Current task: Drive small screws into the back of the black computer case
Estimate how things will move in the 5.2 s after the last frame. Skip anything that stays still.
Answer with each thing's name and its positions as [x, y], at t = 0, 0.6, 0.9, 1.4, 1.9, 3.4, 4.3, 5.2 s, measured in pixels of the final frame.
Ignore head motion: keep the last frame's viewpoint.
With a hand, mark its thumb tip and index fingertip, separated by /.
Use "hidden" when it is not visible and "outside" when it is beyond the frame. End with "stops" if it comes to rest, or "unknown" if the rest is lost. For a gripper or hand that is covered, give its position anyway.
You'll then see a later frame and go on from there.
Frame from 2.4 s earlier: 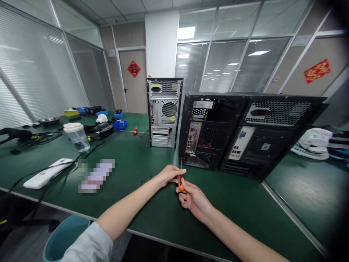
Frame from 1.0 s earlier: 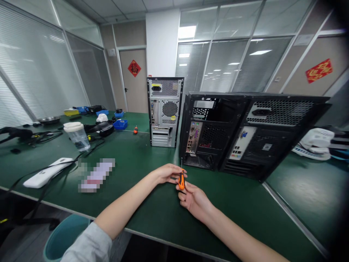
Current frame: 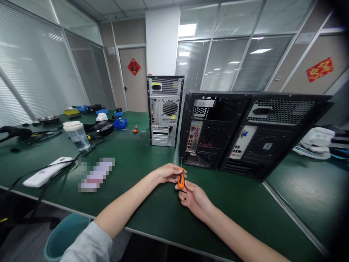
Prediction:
left hand: [184, 171]/[187, 173] [186, 171]/[187, 173] [186, 170]/[186, 173] [187, 170]/[186, 174] [187, 171]/[186, 174] [187, 169]/[182, 173] stops

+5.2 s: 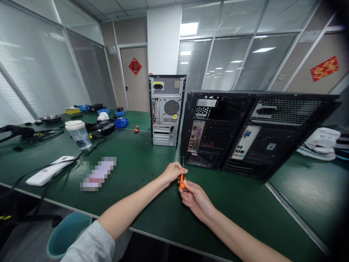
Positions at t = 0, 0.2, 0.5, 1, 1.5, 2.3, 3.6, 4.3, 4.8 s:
orange and black screwdriver: [183, 177] [183, 177] [183, 177] [185, 177] [185, 171] [180, 177] [189, 168] [193, 165] [193, 165]
small screw: [152, 175] [152, 175] [152, 175] [152, 175] hidden hidden [168, 153] [172, 148] [172, 148]
left hand: [191, 170]/[182, 171] [191, 170]/[182, 171] [191, 170]/[182, 171] [190, 168]/[184, 172] [180, 155]/[182, 165] [153, 181]/[153, 174] [170, 154]/[171, 152] [170, 149]/[169, 146] [171, 150]/[170, 148]
right hand: [183, 181]/[183, 185] [183, 181]/[183, 185] [183, 181]/[183, 184] [185, 176]/[184, 182] [186, 176]/[183, 176] [183, 179]/[185, 182] [192, 173]/[193, 174] [197, 173]/[197, 170] [197, 173]/[197, 169]

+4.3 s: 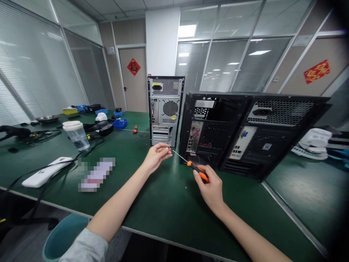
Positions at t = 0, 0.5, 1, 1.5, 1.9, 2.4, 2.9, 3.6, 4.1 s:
orange and black screwdriver: [192, 165] [192, 165] [191, 166] [190, 166] [188, 168] [195, 163] [236, 144] [239, 145] [238, 146]
small screw: [171, 148] [171, 149] [171, 149] [170, 151] [171, 152] [179, 144] [239, 117] hidden hidden
left hand: [169, 149]/[168, 147] [170, 150]/[169, 148] [170, 150]/[169, 148] [168, 151]/[168, 150] [168, 152]/[170, 151] [171, 144]/[172, 138] [181, 109]/[184, 104] [220, 116]/[217, 93] [243, 122]/[225, 93]
right hand: [196, 172]/[196, 170] [196, 173]/[195, 169] [196, 174]/[194, 169] [194, 172]/[192, 167] [191, 173]/[188, 169] [197, 168]/[194, 166] [233, 151]/[232, 147] [236, 149]/[236, 149] [234, 150]/[233, 148]

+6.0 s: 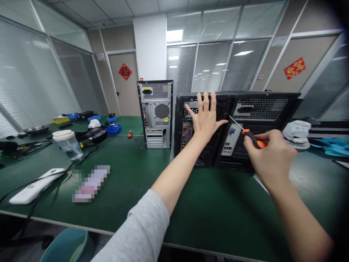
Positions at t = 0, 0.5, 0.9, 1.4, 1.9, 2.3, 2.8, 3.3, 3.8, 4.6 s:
orange and black screwdriver: [248, 134] [246, 133] [246, 133] [246, 132] [246, 126] [246, 123] [244, 119] stops
right hand: [246, 139]/[255, 138] [245, 138]/[253, 137] [243, 138]/[252, 136] [243, 136]/[251, 135] [248, 131]/[255, 135] [257, 130]/[254, 130] [256, 124]/[254, 128] [255, 124]/[256, 127] [256, 124]/[257, 127] [253, 126]/[258, 129]

